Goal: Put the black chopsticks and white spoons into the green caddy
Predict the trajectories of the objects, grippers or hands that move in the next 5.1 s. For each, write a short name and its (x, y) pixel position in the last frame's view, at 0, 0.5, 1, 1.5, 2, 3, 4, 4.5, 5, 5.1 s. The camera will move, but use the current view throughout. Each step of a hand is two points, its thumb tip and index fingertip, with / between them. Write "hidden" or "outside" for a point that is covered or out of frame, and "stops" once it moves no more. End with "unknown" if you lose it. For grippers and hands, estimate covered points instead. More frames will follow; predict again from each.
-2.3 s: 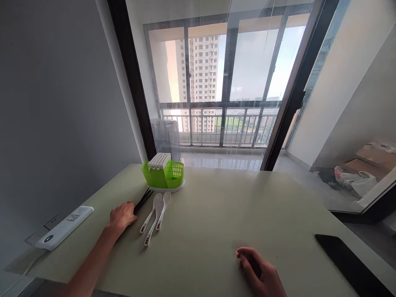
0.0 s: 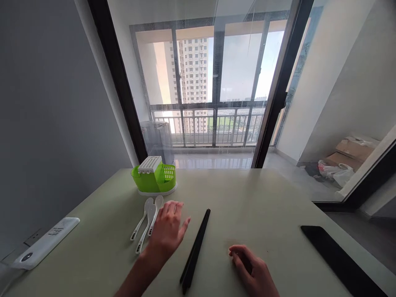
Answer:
white spoon: (157, 210) (157, 210) (157, 210) (157, 208) (157, 210) (158, 206) (220, 218) (228, 218) (231, 218) (232, 220)
white spoon: (141, 220) (141, 220) (144, 211) (145, 210) (147, 210) (155, 205) (216, 217) (226, 217) (230, 218) (230, 220)
white spoon: (147, 224) (147, 224) (148, 211) (150, 208) (152, 210) (157, 206) (218, 218) (228, 217) (231, 218) (231, 220)
left hand: (186, 217)/(185, 206) (154, 221)/(145, 216) (161, 232)/(153, 216) (165, 224)/(158, 210) (156, 216)/(143, 206) (152, 215)/(153, 217) (215, 231)/(218, 229) (226, 231)/(229, 218) (232, 235)/(233, 218) (235, 239)/(235, 221)
right hand: (233, 254)/(230, 256) (233, 255)/(229, 256) (233, 254)/(231, 256) (233, 255)/(230, 257) (233, 255)/(230, 256) (233, 253)/(229, 254) (232, 216)/(230, 206) (224, 209)/(223, 203) (226, 214)/(225, 207) (227, 214)/(225, 208)

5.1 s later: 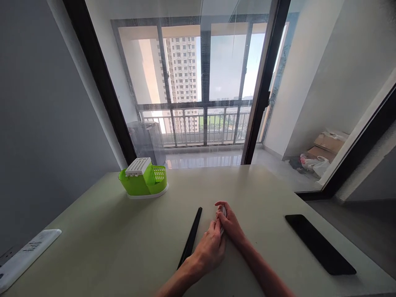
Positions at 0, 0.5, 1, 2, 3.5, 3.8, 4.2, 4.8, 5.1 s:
green utensil caddy: (144, 181) (144, 181) (146, 181) (204, 180) (206, 183) stops
pair of black chopsticks: (190, 239) (190, 239) (190, 239) (190, 239) (190, 239) (190, 239) (181, 246) (173, 231) (167, 224)
white spoon: (222, 218) (222, 237) (222, 239) (222, 243) (219, 252) stops
white spoon: (220, 218) (218, 234) (215, 235) (213, 236) (207, 246) stops
white spoon: (221, 218) (219, 236) (217, 237) (215, 238) (210, 249) stops
left hand: (226, 236)/(225, 218) (177, 181)/(174, 173) (146, 169)/(145, 166) (211, 177)/(213, 170) (188, 256)/(185, 252) (189, 256)/(185, 254) (186, 250)/(186, 254) (175, 243)/(176, 250) (168, 242)/(172, 246)
right hand: (218, 212)/(216, 206) (217, 211)/(214, 210) (217, 211)/(213, 212) (216, 211)/(212, 214) (214, 215)/(210, 220) (213, 215)/(209, 218) (219, 211)/(217, 209) (199, 217)/(199, 214) (169, 211)/(171, 215)

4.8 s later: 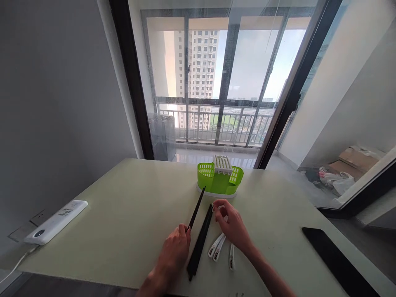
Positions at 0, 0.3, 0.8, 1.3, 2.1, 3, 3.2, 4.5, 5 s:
pair of black chopsticks: (193, 218) (191, 209) (185, 215) (183, 213) (210, 162) stops
pair of black chopsticks: (200, 241) (200, 241) (200, 241) (200, 241) (200, 241) (200, 241) (200, 241) hidden (196, 204)
left hand: (188, 230)/(188, 236) (183, 227)/(186, 232) (184, 228)/(186, 227) (182, 231)/(184, 226) (180, 234)/(183, 235) (190, 239)/(190, 240) (196, 238)/(193, 239) unknown
right hand: (215, 209)/(214, 207) (188, 198)/(188, 203) (181, 212)/(180, 219) (183, 196)/(184, 202) (211, 143)/(212, 149) (219, 225)/(219, 232) (239, 235)/(237, 243) (251, 244)/(248, 250) (245, 236)/(242, 243)

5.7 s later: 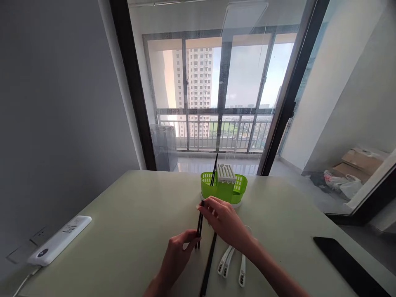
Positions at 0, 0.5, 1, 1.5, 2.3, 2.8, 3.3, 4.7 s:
pair of black chopsticks: (200, 224) (219, 158) (212, 171) stops
pair of black chopsticks: (210, 260) (210, 260) (210, 260) (210, 260) (209, 233) (208, 218) (207, 219) (214, 169)
left hand: (200, 239)/(201, 236) (181, 253)/(185, 249) (179, 254)/(183, 252) (181, 253)/(185, 254) unknown
right hand: (199, 207)/(203, 216) (228, 143)/(228, 150) (211, 158)/(213, 162) (207, 193)/(207, 195) (241, 255)/(237, 257) (217, 216)/(215, 205) (204, 205)/(207, 212) (216, 151)/(217, 159)

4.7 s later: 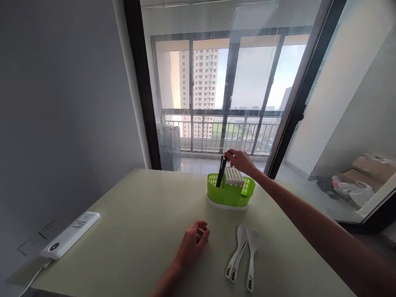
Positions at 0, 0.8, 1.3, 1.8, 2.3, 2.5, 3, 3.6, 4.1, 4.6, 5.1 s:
white spoon: (252, 256) (252, 256) (252, 256) (253, 253) (262, 251) (259, 250) (229, 202) (215, 172) (220, 179) stops
left hand: (209, 230)/(208, 227) (210, 232)/(210, 235) (228, 253)/(226, 251) (239, 244)/(234, 241) (240, 235)/(238, 234) (244, 232)/(244, 221) (215, 188)/(216, 190) (208, 170)/(208, 163) (218, 183)/(222, 177) (237, 218)/(232, 211) (253, 237)/(241, 230)
right hand: (225, 152)/(226, 160) (226, 161)/(224, 164) (272, 246)/(268, 252) (255, 250)/(261, 263) (262, 251)/(263, 264) (257, 247)/(261, 265) (272, 241)/(262, 242) (272, 249)/(269, 253) stops

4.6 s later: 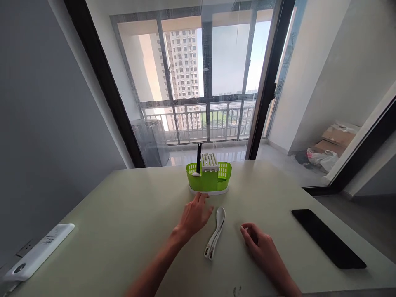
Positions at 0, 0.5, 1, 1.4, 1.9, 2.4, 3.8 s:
white spoon: (215, 233) (212, 236) (215, 238) (217, 239) (189, 197) (185, 162) (190, 172)
white spoon: (217, 235) (217, 235) (217, 235) (217, 235) (217, 235) (217, 235) (225, 231)
left hand: (211, 206)/(208, 199) (228, 220)/(218, 216) (212, 211)/(211, 213) (222, 225)/(214, 221) (192, 180)/(191, 181) (181, 158)/(181, 156) (232, 225)/(228, 214)

